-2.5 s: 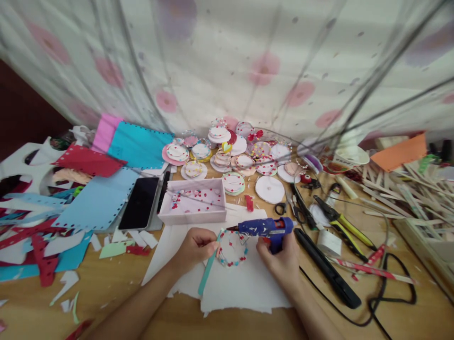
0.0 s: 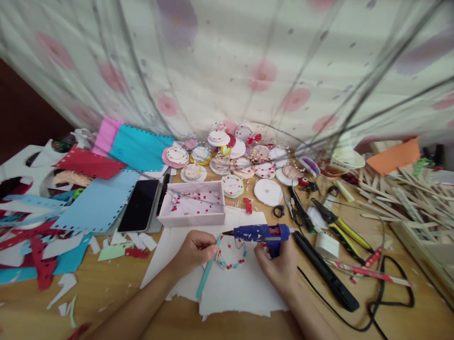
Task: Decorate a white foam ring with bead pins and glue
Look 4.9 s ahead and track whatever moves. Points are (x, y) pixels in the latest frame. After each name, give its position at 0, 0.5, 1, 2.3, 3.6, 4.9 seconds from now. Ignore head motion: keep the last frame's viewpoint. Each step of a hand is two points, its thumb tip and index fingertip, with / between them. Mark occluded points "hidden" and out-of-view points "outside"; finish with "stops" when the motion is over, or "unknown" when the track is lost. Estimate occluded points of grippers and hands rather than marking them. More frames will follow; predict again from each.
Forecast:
blue hot glue gun: (264, 234) (279, 232) (306, 244) stops
teal tweezers: (207, 269) (207, 268) (208, 266) (293, 251) (268, 258) (269, 253)
left hand: (217, 248)/(210, 261) (217, 247)/(209, 261) (218, 247)/(205, 260) (227, 251)/(231, 232) (241, 273)/(237, 230) (242, 272)/(240, 233)
right hand: (260, 242)/(265, 239) (272, 238)/(279, 234) (293, 246)/(308, 245) (281, 240)/(289, 249) (257, 251)/(264, 252) (259, 246)/(267, 248)

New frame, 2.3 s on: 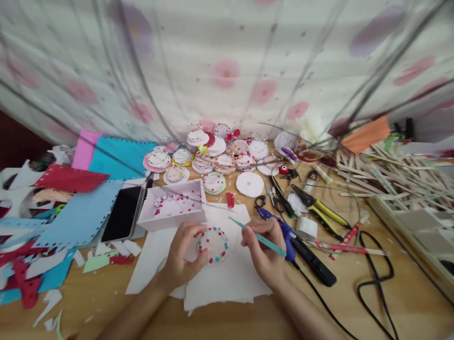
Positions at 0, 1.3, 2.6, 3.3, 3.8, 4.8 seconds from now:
teal tweezers: (260, 238) (239, 248) (241, 243) (241, 246) (240, 249) (241, 243)
left hand: (204, 246)/(206, 228) (222, 266)/(216, 225) (222, 265)/(217, 228) (222, 266)/(218, 228) (222, 266)/(219, 228) (221, 274)/(218, 236)
right hand: (249, 229)/(256, 236) (229, 242)/(236, 243) (231, 238)/(240, 238) (231, 242)/(239, 243) (230, 244)/(239, 247) (234, 239)/(242, 239)

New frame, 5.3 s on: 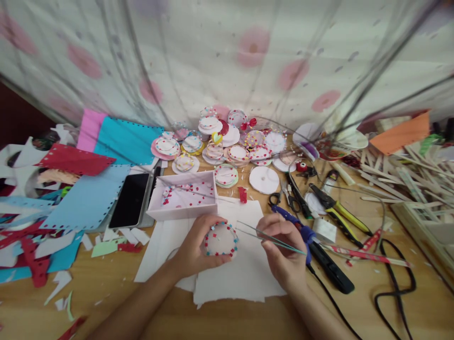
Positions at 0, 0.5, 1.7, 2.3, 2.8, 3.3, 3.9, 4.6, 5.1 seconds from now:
teal tweezers: (272, 239) (234, 253) (250, 238) (248, 235) (248, 235) (254, 236) (266, 231) (268, 232) (256, 237)
white foam ring with red and blue beads: (221, 241) (220, 239) (221, 243) (231, 249) stops
left hand: (229, 259)/(225, 222) (230, 255)/(225, 222) (233, 262)/(230, 224) (220, 244)/(222, 242) (217, 243)/(227, 245) (214, 242)/(225, 247) (222, 244)/(227, 239) (221, 250)/(228, 247) (182, 260)/(188, 260)
right hand: (262, 241)/(264, 237) (239, 259)/(236, 263) (247, 231)/(251, 233) (247, 224)/(251, 230) (248, 223)/(251, 230) (254, 226)/(256, 232) (263, 221)/(266, 227) (260, 221)/(262, 229) (258, 224)/(260, 229)

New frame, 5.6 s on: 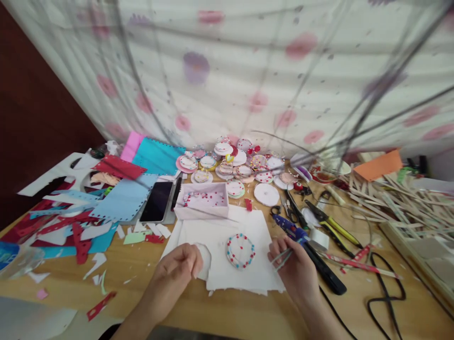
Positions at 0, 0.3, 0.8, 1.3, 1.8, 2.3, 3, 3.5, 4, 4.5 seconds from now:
teal tweezers: (282, 258) (278, 268) (307, 280) (356, 311) (315, 257) (343, 257) (255, 251) (261, 238) (247, 235) (345, 277)
white foam ring with red and blue beads: (240, 250) (240, 250) (240, 250) (240, 250) (259, 277) (224, 251) (228, 256) (223, 237) (222, 237) (223, 230)
left hand: (191, 261)/(188, 274) (191, 245)/(192, 271) (201, 231)/(201, 256) (219, 238)/(226, 249) (267, 291)/(270, 257) (224, 247)/(226, 228) (229, 274)/(227, 231) (224, 248)/(227, 214) (225, 243)/(226, 216) (228, 233)/(225, 212)
right hand: (287, 235)/(288, 253) (287, 248)/(285, 265) (314, 262)/(304, 268) (366, 285)/(362, 296) (328, 226)/(318, 245) (341, 234)/(339, 243) (239, 243)/(242, 251) (244, 225)/(244, 229) (233, 241)/(229, 219) (308, 253)/(321, 253)

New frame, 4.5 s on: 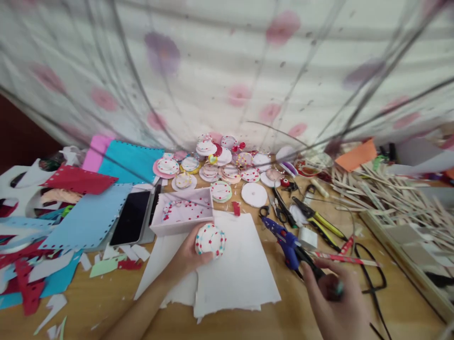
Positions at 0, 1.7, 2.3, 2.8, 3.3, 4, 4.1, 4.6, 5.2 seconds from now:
blue hot glue gun: (286, 242) (376, 309) (371, 304) stops
teal tweezers: (339, 287) hidden (237, 230) stops
white foam ring with red and blue beads: (211, 242) (210, 240) (211, 243) (204, 236) (207, 254) (272, 319) (289, 336) (281, 334) (262, 259)
plain white foam disc with center peg: (254, 195) (254, 195) (254, 195) (250, 190) (232, 236) (182, 289) (183, 290) (184, 274) (215, 268)
left hand: (214, 253)/(211, 224) (212, 249)/(209, 223) (212, 255)/(211, 226) (203, 240)/(204, 218) (201, 235)/(207, 220) (151, 270)/(194, 235) (156, 274)/(195, 237) (189, 284)/(187, 269) (218, 273)/(203, 233)
right hand: (301, 265)/(312, 261) (357, 311)/(354, 301) (285, 219)/(277, 218) (248, 198)/(249, 193) (261, 227)/(238, 224) (246, 292)/(239, 276) (239, 294)/(230, 283) (268, 322)/(264, 301) (274, 243)/(267, 243)

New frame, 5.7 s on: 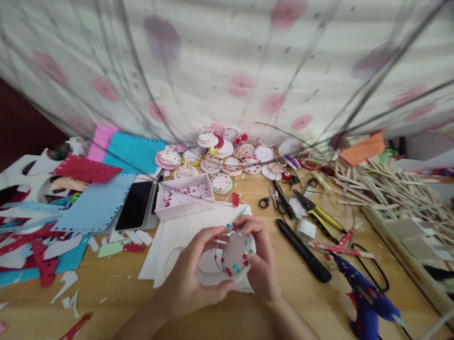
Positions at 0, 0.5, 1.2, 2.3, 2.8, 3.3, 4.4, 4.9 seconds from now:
white foam ring with red and blue beads: (236, 252) (214, 246) (224, 210) stops
plain white foam disc with center peg: (211, 262) (211, 262) (211, 262) (197, 226) (198, 220) (184, 222) (185, 230) (184, 234)
black utility knife: (304, 250) (304, 250) (299, 246) (252, 212) (239, 225) (234, 223) (228, 228) (245, 220)
left hand: (228, 282)/(223, 230) (201, 261)/(212, 234) (212, 224)/(214, 204) (189, 217)/(201, 209) (183, 219)/(199, 217) (165, 217)/(210, 211) (187, 214)/(217, 232) (186, 215)/(213, 230)
right hand: (250, 252)/(243, 235) (259, 240)/(257, 242) (307, 267)/(303, 252) (247, 223)/(242, 215) (241, 225)/(230, 218) (237, 229)/(233, 206) (240, 230)/(228, 225) (248, 223)/(244, 214)

